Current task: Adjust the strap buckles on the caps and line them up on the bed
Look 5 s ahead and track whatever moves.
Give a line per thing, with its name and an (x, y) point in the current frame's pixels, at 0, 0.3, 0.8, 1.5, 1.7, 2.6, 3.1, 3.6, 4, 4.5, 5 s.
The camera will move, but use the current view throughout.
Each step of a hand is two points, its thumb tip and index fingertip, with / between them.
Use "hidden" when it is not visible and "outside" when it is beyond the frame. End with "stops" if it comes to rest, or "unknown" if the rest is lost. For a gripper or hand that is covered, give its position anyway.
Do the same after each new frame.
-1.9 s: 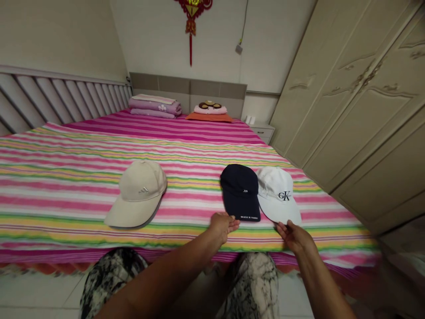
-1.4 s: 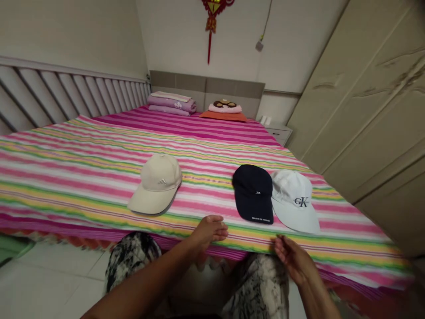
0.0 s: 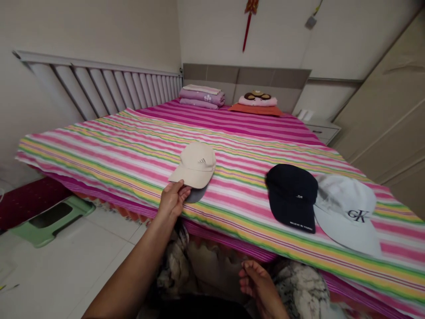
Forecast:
beige baseball cap: (195, 165) (201, 150) (242, 215) (247, 252) (247, 262) (240, 276) (241, 281) (239, 282) (239, 282) (239, 280) (244, 283)
left hand: (183, 180)/(181, 181) (194, 186)/(190, 180) (230, 263)/(234, 248) (214, 220)/(218, 210) (218, 226)/(223, 214) (230, 231)/(231, 226) (236, 235)/(241, 230) (249, 240)/(236, 233) (244, 233)/(238, 233) (245, 231)/(247, 233) (248, 231)/(251, 232)
right hand: (242, 261)/(245, 268) (241, 261)/(243, 269) (296, 224)/(276, 213) (294, 256)/(283, 239) (297, 268)/(279, 244) (292, 280)/(290, 274) (292, 268)/(287, 268) (291, 274)/(285, 274) (296, 272)/(287, 278) (286, 262)/(283, 274) (276, 249)/(280, 266)

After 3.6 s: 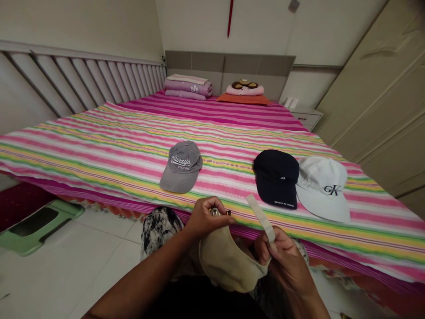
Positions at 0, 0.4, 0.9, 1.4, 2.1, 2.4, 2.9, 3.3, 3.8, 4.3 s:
beige baseball cap: (228, 258) (229, 258) (229, 256) (233, 258) (234, 260) (235, 264) (236, 267) (235, 266) (232, 261) (230, 264)
left hand: (235, 219)/(224, 215) (230, 214)/(225, 215) (230, 211)/(233, 213) (233, 211)/(236, 212) (238, 215)/(235, 219) (240, 221)/(238, 218) (246, 234)/(246, 222) (244, 234)/(247, 230) (238, 222)/(239, 221) (242, 235)/(243, 226)
right hand: (270, 242)/(266, 244) (274, 240)/(268, 247) (267, 234)/(265, 244) (258, 224)/(262, 238) (252, 223)/(254, 236) (248, 227)/(253, 239) (251, 231)/(254, 234) (247, 235)/(257, 236) (245, 232)/(248, 234) (244, 230)/(251, 232)

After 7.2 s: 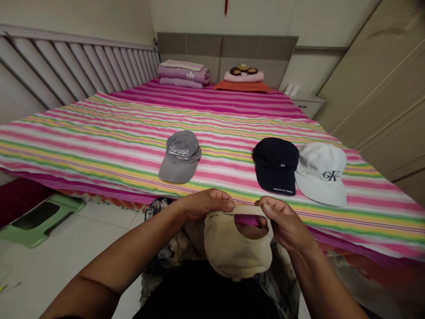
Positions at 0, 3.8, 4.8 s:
beige baseball cap: (238, 246) (227, 203) (236, 156)
left hand: (238, 206)/(232, 211) (203, 208)/(205, 198) (226, 164)/(224, 156)
right hand: (261, 205)/(261, 215) (242, 246)/(231, 233) (247, 175)/(250, 177)

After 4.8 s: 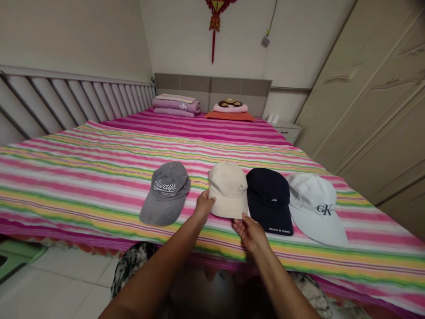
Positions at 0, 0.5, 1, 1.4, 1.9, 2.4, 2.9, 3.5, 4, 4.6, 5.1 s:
beige baseball cap: (228, 190) (228, 194) (229, 194) (228, 195) (227, 196) stops
gray cap with Always lettering: (166, 193) (166, 193) (166, 193) (166, 193) (166, 193) (166, 193) (154, 184) (131, 187) (199, 246) (202, 268) (199, 280)
left hand: (217, 198)/(216, 189) (215, 203)/(215, 194) (215, 202)/(214, 194) (215, 204)/(214, 194) (214, 207)/(213, 199) (153, 226)/(154, 228) (138, 205)/(136, 198) (117, 211)/(111, 206) (180, 296)/(185, 272) (163, 257)/(172, 238) (166, 240)/(176, 230)
right hand: (240, 212)/(243, 215) (243, 217)/(242, 224) (275, 226)/(277, 233) (276, 227)/(278, 233) (251, 238)/(250, 242) (251, 240)/(249, 245) (232, 247)/(231, 250) (227, 248)/(226, 251) (224, 243)/(207, 239) (222, 284)/(214, 255) (228, 275)/(218, 253)

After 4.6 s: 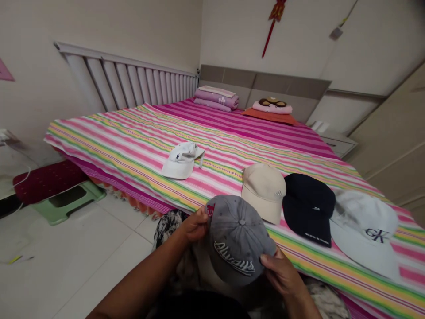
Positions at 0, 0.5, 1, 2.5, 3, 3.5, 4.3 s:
gray cap with Always lettering: (239, 239) (234, 248) (248, 248) (240, 284) stops
left hand: (212, 218)/(216, 208) (211, 208)/(218, 204) (209, 198)/(216, 196) (252, 245)/(253, 239) (245, 234)/(244, 234) (242, 233)/(241, 232) (243, 235)/(240, 232)
right hand: (262, 253)/(251, 233) (269, 249)/(257, 232) (303, 250)/(283, 245) (254, 243)/(255, 249) (263, 236)/(256, 243) (255, 236)/(259, 250) (254, 240)/(251, 246)

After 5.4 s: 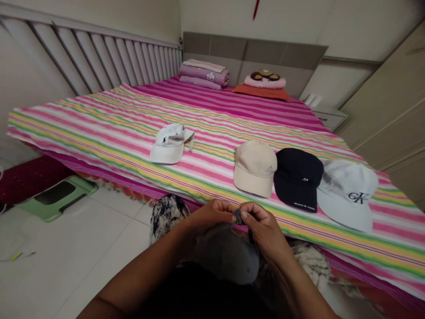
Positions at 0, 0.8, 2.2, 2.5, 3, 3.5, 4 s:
gray cap with Always lettering: (227, 253) (230, 253) (239, 252) (241, 250) (234, 245) (235, 245) (239, 243)
right hand: (240, 210)/(241, 215) (257, 204)/(256, 209) (248, 219)/(252, 224) (251, 212)/(252, 219) (248, 218)/(245, 212) (247, 220)/(241, 218) (263, 221)/(259, 208)

